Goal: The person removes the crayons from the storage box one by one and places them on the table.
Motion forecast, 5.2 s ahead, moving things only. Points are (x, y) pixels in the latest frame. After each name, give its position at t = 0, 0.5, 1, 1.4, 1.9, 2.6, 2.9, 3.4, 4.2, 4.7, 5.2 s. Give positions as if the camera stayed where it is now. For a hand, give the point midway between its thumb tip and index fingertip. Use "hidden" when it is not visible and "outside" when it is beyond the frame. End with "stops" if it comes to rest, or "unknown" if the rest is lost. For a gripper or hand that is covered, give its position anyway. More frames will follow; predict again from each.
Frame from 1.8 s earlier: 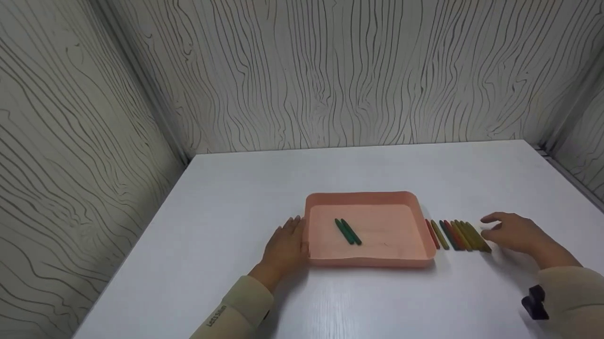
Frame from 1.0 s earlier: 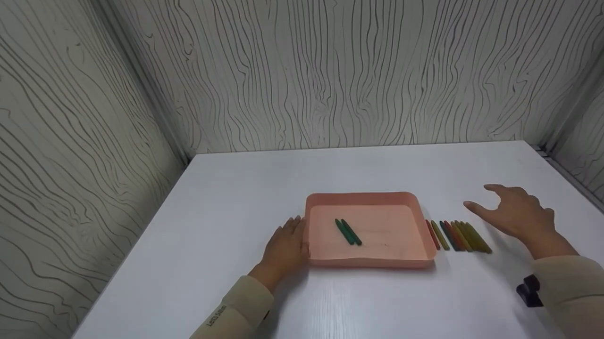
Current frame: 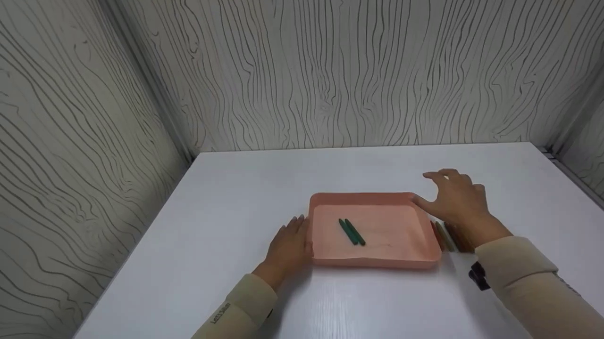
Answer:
dark green crayon: (355, 232) (355, 232) (355, 232) (355, 232) (355, 232) (354, 232) (353, 230) (355, 217) (396, 198) (436, 201) (469, 213)
right hand: (424, 193) (394, 204) (373, 219) (366, 230) (367, 239) (363, 243) (361, 242) (360, 229) (405, 208) (443, 212) (476, 224)

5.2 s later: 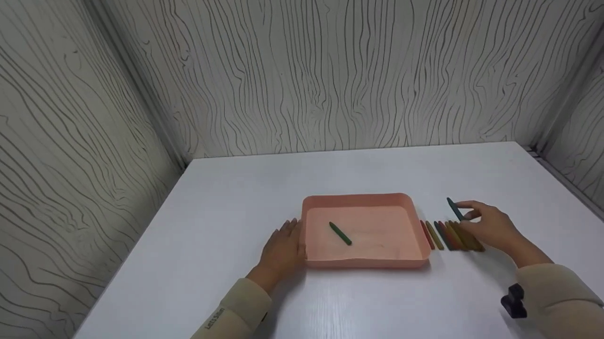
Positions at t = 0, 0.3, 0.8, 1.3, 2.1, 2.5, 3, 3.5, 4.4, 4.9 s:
dark green crayon: (457, 211) (469, 220) (474, 231) stops
right hand: (464, 222) (477, 231) (484, 241) (486, 243) (482, 214) (462, 198) (428, 192) (393, 198) (356, 219) (349, 230)

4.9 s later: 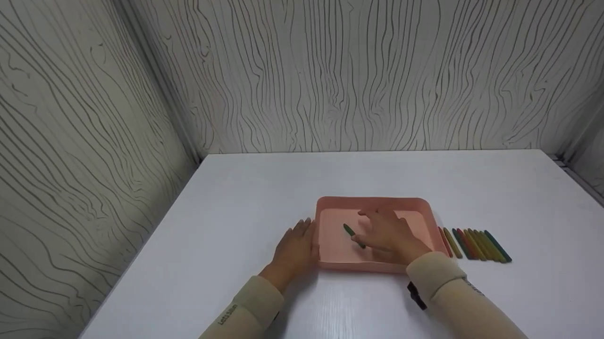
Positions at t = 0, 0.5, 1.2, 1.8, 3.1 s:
green crayon: (354, 235) (354, 235) (353, 234) (362, 220) (466, 213)
right hand: (363, 233) (362, 242) (360, 245) (369, 229) (474, 223)

